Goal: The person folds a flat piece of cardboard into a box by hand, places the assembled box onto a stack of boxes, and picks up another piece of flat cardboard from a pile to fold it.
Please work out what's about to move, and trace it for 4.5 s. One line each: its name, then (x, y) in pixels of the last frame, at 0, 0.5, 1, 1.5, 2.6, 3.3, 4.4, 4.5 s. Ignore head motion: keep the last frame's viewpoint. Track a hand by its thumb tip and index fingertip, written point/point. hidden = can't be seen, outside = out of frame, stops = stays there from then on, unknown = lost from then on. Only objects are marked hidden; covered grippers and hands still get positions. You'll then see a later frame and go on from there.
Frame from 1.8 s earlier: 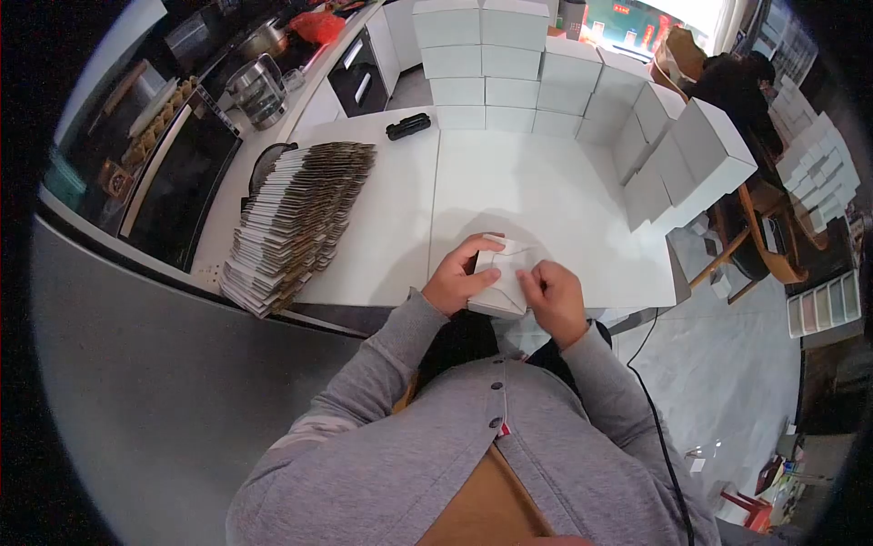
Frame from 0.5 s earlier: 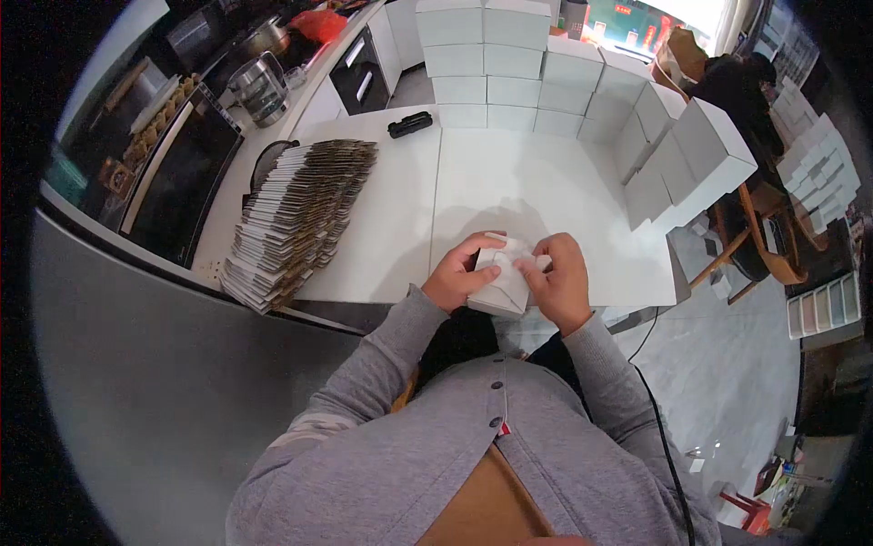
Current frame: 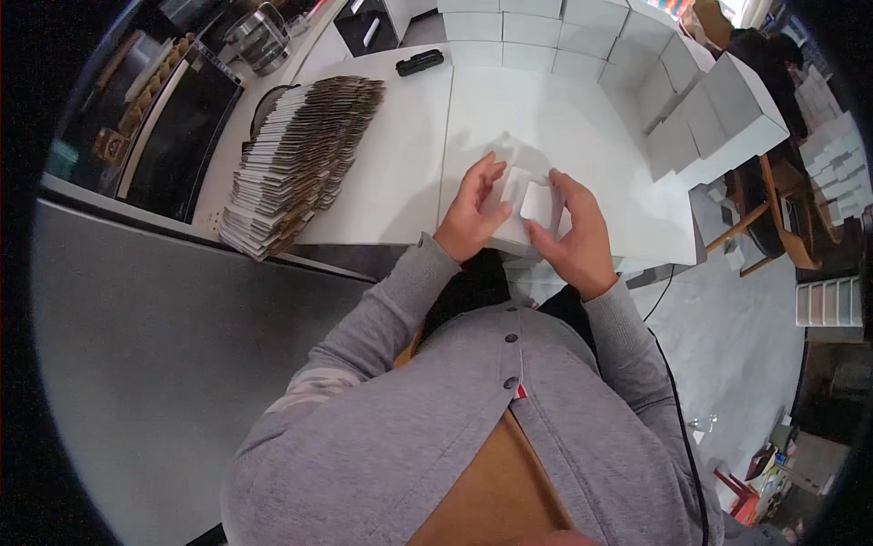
white cardboard box: (524, 207) (527, 213) (523, 213) (517, 221) (531, 224) stops
left hand: (508, 212)/(499, 159) (521, 237)/(512, 181) (510, 224)/(502, 188) (482, 212)/(482, 200) (517, 203)/(523, 153) (512, 205)/(508, 155) (510, 216)/(506, 183) (507, 216)/(508, 183)
right hand: (532, 229)/(555, 174) (546, 232)/(580, 178) (537, 246)/(572, 186) (532, 245)/(563, 183) (558, 205)/(555, 187) (565, 209)/(575, 178) (572, 208)/(573, 187) (566, 217)/(573, 191)

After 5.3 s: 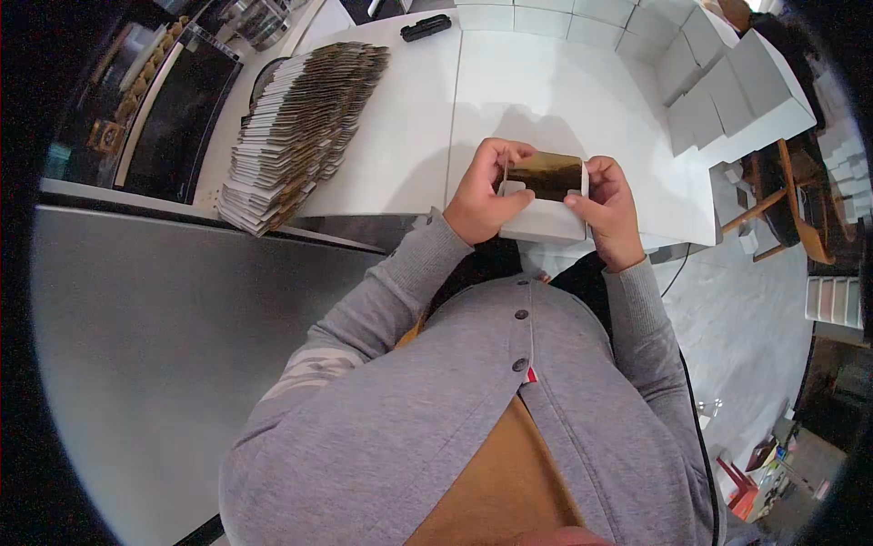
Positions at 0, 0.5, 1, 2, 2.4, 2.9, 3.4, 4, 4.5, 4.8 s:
white cardboard box: (544, 198) (542, 193) (541, 197) (536, 206) (533, 206) (531, 206) (534, 204) (545, 202) (522, 209) (508, 195)
left hand: (523, 190)/(524, 161) (524, 180)/(527, 161) (516, 175)/(522, 156) (519, 180)/(532, 164) (521, 189)/(535, 166) (518, 193)/(532, 163) (519, 205)/(520, 144) (517, 217)/(500, 142) (485, 226)/(516, 158) (487, 203)/(504, 147)
right hand: (568, 202)/(584, 170) (573, 194)/(586, 159) (564, 184)/(571, 152) (561, 195)/(554, 178) (555, 202)/(550, 191) (546, 202)/(561, 194) (549, 198)/(561, 189) (577, 202)/(574, 163) (561, 202)/(507, 217) (568, 205)/(578, 165)

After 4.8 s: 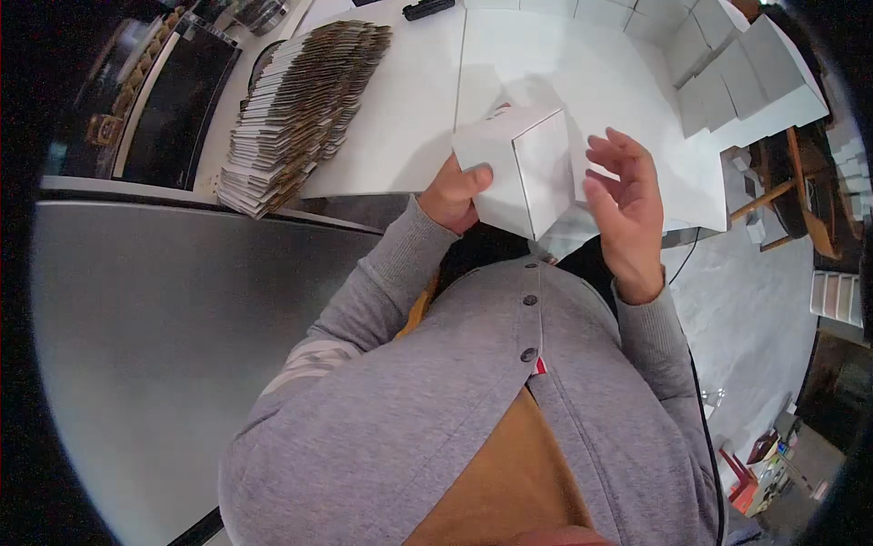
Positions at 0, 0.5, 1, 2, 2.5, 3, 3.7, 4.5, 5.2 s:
white cardboard box: (516, 171) (520, 173) (531, 192) (528, 185) (521, 179) (525, 167) (551, 171) (596, 225) (597, 237)
left hand: (494, 178)/(511, 122) (515, 188)/(510, 118) (518, 198)/(522, 129) (523, 203)/(513, 122) (508, 184)/(501, 125) (501, 173)/(494, 118) (522, 189)/(503, 118) (576, 270)/(560, 147) (573, 278)/(574, 160)
right hand: (580, 180)/(589, 140) (556, 207)/(574, 140) (570, 206)/(590, 144) (566, 218)/(587, 140) (591, 209)/(609, 141) (569, 216)/(572, 184) (580, 212)/(582, 171) (561, 242)/(561, 194) (547, 263)/(548, 201)

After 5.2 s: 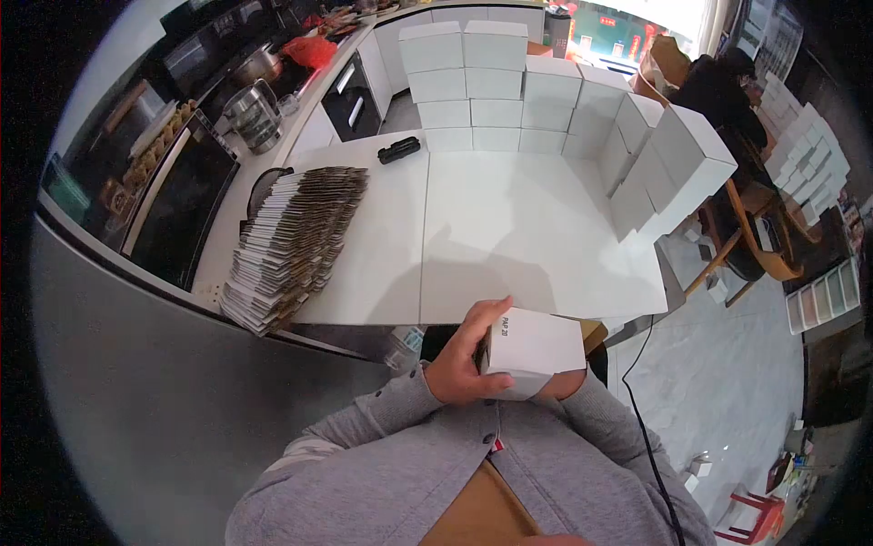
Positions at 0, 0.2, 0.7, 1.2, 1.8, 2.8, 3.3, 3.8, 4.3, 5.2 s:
white cardboard box: (533, 349) (534, 356) (534, 354) (530, 357) (530, 358) (523, 344) (483, 284) (490, 284) (494, 283) (492, 290)
left hand: (515, 383)/(508, 296) (514, 388)/(523, 319) (508, 379)/(518, 330) (507, 384)/(516, 338) (514, 393)/(518, 345) (514, 381)/(509, 324) (449, 298)/(428, 258) (455, 284)/(452, 251) (470, 275)/(474, 248) (465, 280)/(480, 265)
right hand: (500, 375)/(494, 327) (521, 373)/(501, 324) (523, 368)/(502, 321) (531, 354)/(497, 324) (540, 334)/(498, 321) (513, 355)/(501, 320) (533, 306)/(566, 258) (502, 303)/(530, 246) (513, 279)/(512, 249) (502, 311)/(506, 264)

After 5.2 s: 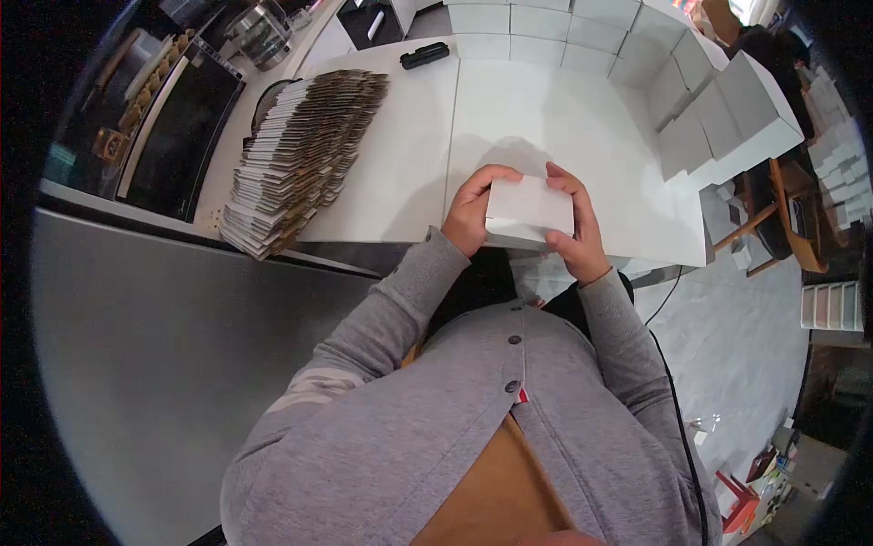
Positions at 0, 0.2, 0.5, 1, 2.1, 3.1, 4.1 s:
white cardboard box: (529, 210) (530, 211) (530, 214) (526, 210) (532, 209) (536, 205) (623, 11)
left hand: (498, 196)/(517, 180) (498, 198)/(518, 178) (496, 204)/(516, 176) (511, 231)/(508, 173) (524, 249)/(509, 166) (521, 231)/(511, 167) (492, 188)/(492, 154)
right hand: (541, 236)/(548, 182) (540, 236)/(549, 181) (538, 240)/(548, 182) (524, 247)/(544, 179) (531, 237)/(542, 190) (532, 240)/(535, 217) (638, 28)/(675, 9)

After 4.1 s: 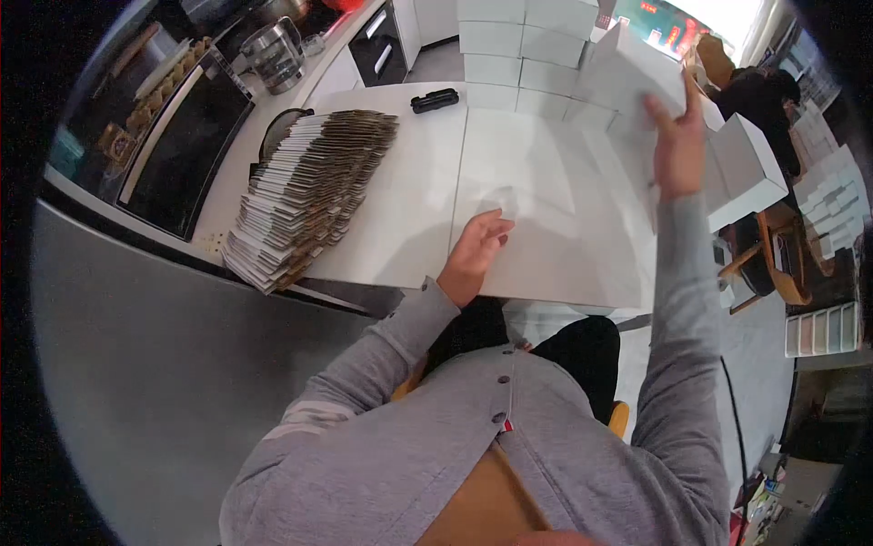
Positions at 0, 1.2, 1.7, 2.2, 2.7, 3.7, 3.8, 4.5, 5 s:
white cardboard box: (633, 79) (618, 33) hidden hidden hidden hidden hidden hidden hidden
left hand: (497, 244)/(498, 210) (506, 250)/(512, 224) (502, 237)/(685, 268) unknown
right hand: (645, 99)/(680, 76) (659, 35)/(673, 22) (569, 244)/(591, 202) (573, 247)/(588, 208) (570, 250)/(580, 210) stops

